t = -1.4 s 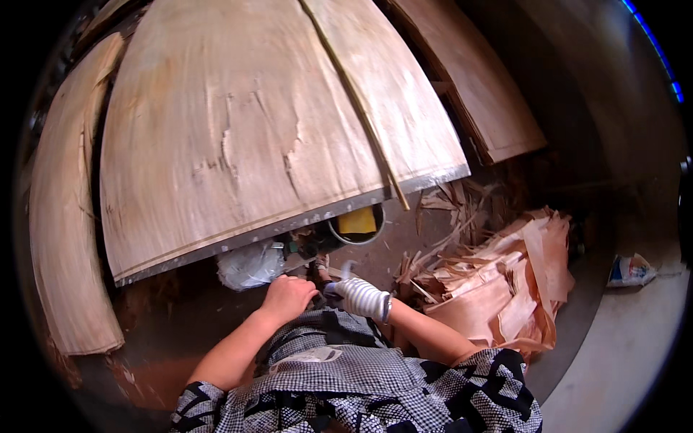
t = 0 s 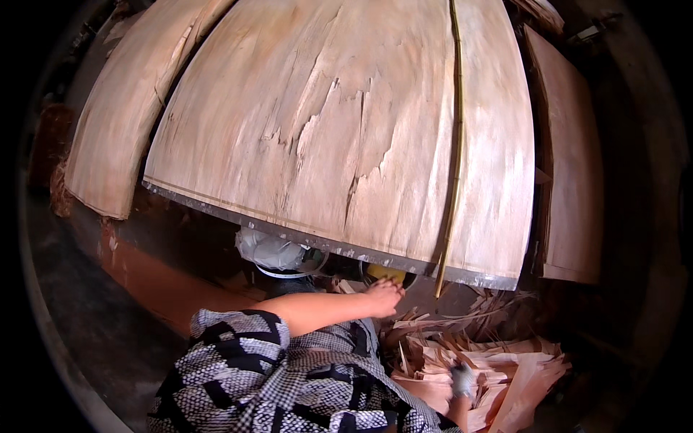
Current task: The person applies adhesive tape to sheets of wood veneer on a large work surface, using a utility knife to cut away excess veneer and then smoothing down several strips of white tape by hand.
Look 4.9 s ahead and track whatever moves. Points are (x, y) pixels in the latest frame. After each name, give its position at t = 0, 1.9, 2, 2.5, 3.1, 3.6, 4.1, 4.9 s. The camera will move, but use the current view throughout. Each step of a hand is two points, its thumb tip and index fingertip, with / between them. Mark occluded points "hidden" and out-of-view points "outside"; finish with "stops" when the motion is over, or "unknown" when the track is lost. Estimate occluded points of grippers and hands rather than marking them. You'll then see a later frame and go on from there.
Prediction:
dark-handled utility knife: hidden (351, 122) (350, 134) (372, 117) (392, 136) (395, 193) (371, 177) (328, 166)
white tape strip: hidden (333, 171) (335, 175) (355, 172) (351, 183) (364, 182) (362, 190) (307, 182)
left hand: (392, 315)/(404, 291) (323, 128)/(326, 110) (326, 136)/(335, 117) (350, 125)/(355, 107) (358, 114)/(363, 99) (358, 199)/(363, 175) (324, 181)/(318, 155) (305, 178)/(306, 153)
right hand: (449, 363)/(452, 363) (341, 130)/(354, 128) (350, 136)/(359, 137) (373, 119)/(379, 121) (394, 143)/(392, 142) (379, 200)/(391, 200) (371, 180)/(371, 181) (323, 171)/(334, 168)

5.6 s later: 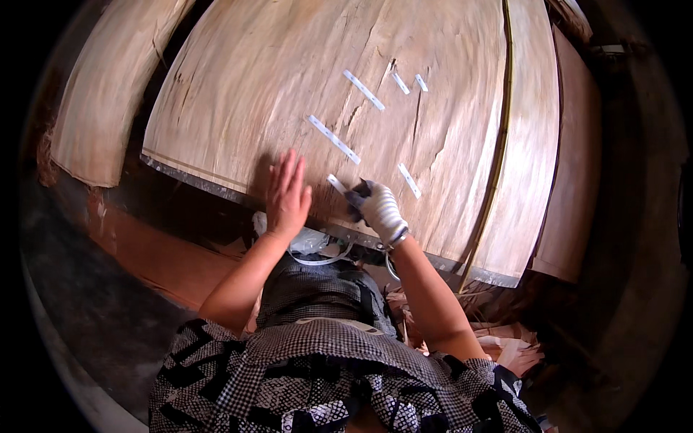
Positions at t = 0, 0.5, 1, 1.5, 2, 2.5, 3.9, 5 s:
dark-handled utility knife: (362, 186) (444, 174) (449, 240) (339, 286) (338, 312) (382, 314) (444, 235) (414, 18)
white tape strip: (338, 185) (389, 173) (432, 164) stops
white tape strip: hidden hidden hidden hidden (298, 272) (308, 263) hidden (420, 58)
left hand: (310, 189)/(309, 160) (352, 186)/(361, 168) (364, 199)/(373, 188) (320, 292)/(319, 290) (325, 314)/(316, 309) (373, 292)/(383, 281) (408, 217)/(408, 214) (398, 14)/(400, 4)
right hand: (352, 195)/(354, 196) (426, 174)/(425, 175) (442, 239)/(442, 236) (353, 313)/(350, 298) (344, 324)/(340, 310) (397, 286)/(394, 285) (482, 198)/(476, 200) (416, 19)/(420, 25)

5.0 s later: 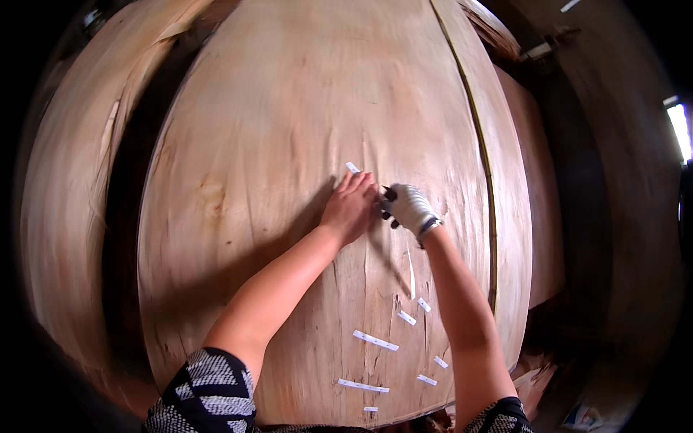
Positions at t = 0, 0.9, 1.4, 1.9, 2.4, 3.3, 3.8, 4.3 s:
long bamboo stick: (485, 173) (485, 173) (485, 173) (485, 173) (485, 173) (485, 173) (485, 173) (494, 257)
dark-handled utility knife: (387, 191) (301, 415) (201, 342) (219, 329) (226, 314) (237, 370) hidden hidden
white tape strip: (410, 271) outside (229, 405) (187, 364) (219, 354) (199, 392) stops
left hand: (372, 204)/(371, 183) (209, 379)/(181, 367) (169, 356)/(152, 339) (183, 353)/(165, 332) (197, 364)/(184, 344) (200, 388)/(192, 374) (165, 346)/(147, 327) outside
right hand: (390, 196)/(394, 198) (306, 419)/(302, 415) (201, 352)/(206, 350) (212, 338)/(220, 329) (216, 318)/(219, 314) (231, 375)/(244, 366) (437, 396)/(438, 391) (446, 400)/(450, 394)

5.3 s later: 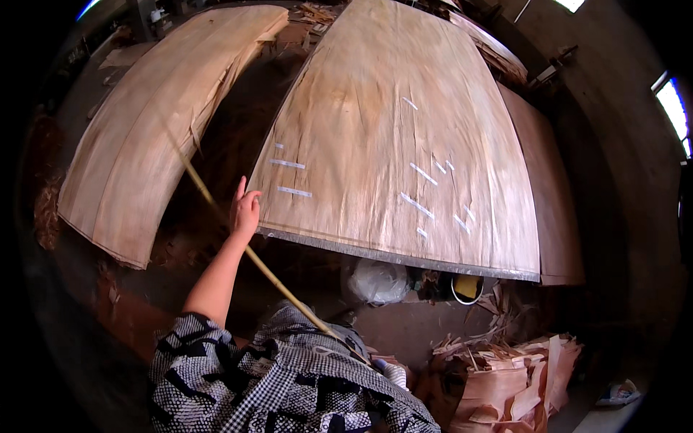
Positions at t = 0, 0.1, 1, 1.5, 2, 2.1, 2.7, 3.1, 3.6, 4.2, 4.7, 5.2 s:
long bamboo stick: (220, 213) (200, 233) (386, 297) (438, 255) (545, 265) (564, 270) hidden hidden hidden hidden hidden hidden
large cracked veneer sheet: (395, 135) (395, 135) (402, 114) (424, 128) (472, 147) (482, 154) (527, 191) (543, 202) (553, 208) (551, 202) (537, 211) (532, 212)
dark-handled utility knife: hidden hidden hidden (429, 309) (531, 302) (543, 303) (588, 286) (597, 282) (605, 273) (594, 266) hidden hidden
left hand: (253, 203)/(253, 193) (247, 211)/(243, 207) (232, 189)/(247, 191) (294, 213)/(298, 222) (441, 228)/(440, 233) (467, 235)/(465, 240) (533, 263)/(530, 267) (547, 259)/(544, 263) (526, 270)/(525, 273) (546, 260)/(541, 260) (536, 266)/(532, 265) (525, 270)/(519, 268)
right hand: (368, 371)/(367, 364) (365, 375)/(365, 367) (377, 356)/(378, 356) (436, 273)/(433, 279) (536, 275)/(534, 281) (547, 278)/(545, 281) (585, 283)/(584, 284) (595, 278)/(595, 279) (605, 267)/(604, 268) (595, 259)/(595, 261) (574, 268)/(574, 269) (571, 268)/(571, 269)

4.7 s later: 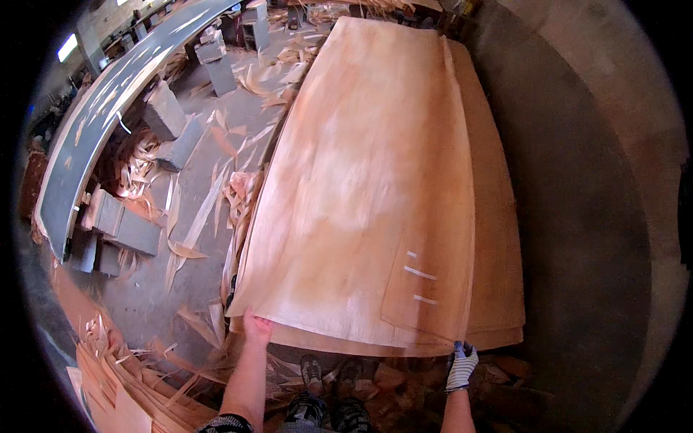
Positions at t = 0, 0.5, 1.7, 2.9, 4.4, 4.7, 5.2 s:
long bamboo stick: hidden hidden hidden hidden (493, 298) (520, 220) (451, 161)
large cracked veneer sheet: (368, 189) (361, 193) (363, 205) (350, 271) (394, 178) stops
left hand: (245, 306)/(255, 303) (233, 305)/(239, 301) (242, 312)/(247, 309) (242, 316)/(244, 321) (336, 349)/(336, 334) (325, 400)/(321, 391) (338, 412)/(336, 404)
right hand: (457, 341)/(459, 345) (462, 336)/(464, 338) (474, 336)/(474, 340) (473, 347)/(478, 341) (490, 373)/(489, 374) (514, 377)/(514, 381) (470, 349)/(472, 356)

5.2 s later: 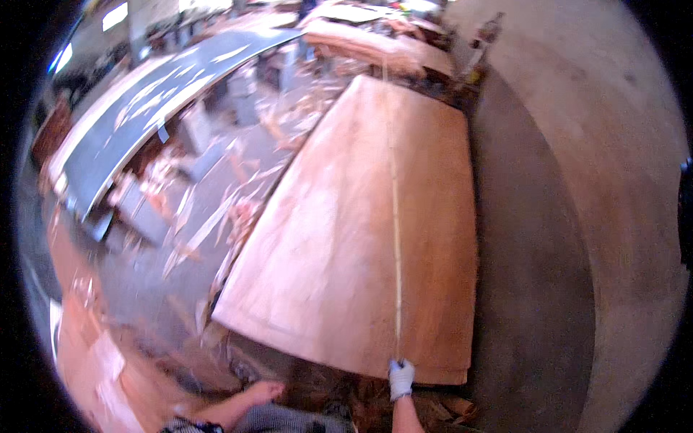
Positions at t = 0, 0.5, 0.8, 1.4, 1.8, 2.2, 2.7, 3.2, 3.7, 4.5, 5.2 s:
long bamboo stick: (395, 222) (232, 182) (170, 153) (105, 139) (87, 137) (69, 137) (55, 162) (59, 151) (65, 156) stops
dark-handled utility knife: hidden (162, 289) (136, 244) (81, 209) (61, 189) (49, 178) (59, 191) (56, 190) hidden hidden hidden
narrow veneer piece: hidden hidden hidden hidden hidden hidden (84, 146) (84, 146) (84, 146) (75, 173) (72, 170)
left hand: (282, 393)/(282, 388) (159, 321)/(165, 317) (118, 287)/(124, 294) (66, 256)/(69, 260) (46, 219)/(49, 223) (36, 215)/(37, 216) (33, 211)/(34, 213) (35, 199)/(36, 203) (45, 182)/(45, 185) (47, 187)/(49, 188) (51, 169)/(52, 169)
right hand: (391, 361)/(393, 368) (169, 310)/(176, 309) (132, 246)/(134, 239) (77, 192)/(80, 194) (61, 178)/(62, 178) (47, 181)/(48, 181) (58, 189)/(60, 189) (57, 183)/(58, 184) (54, 195)/(56, 195) (55, 191)/(55, 192) (49, 193)/(51, 194)

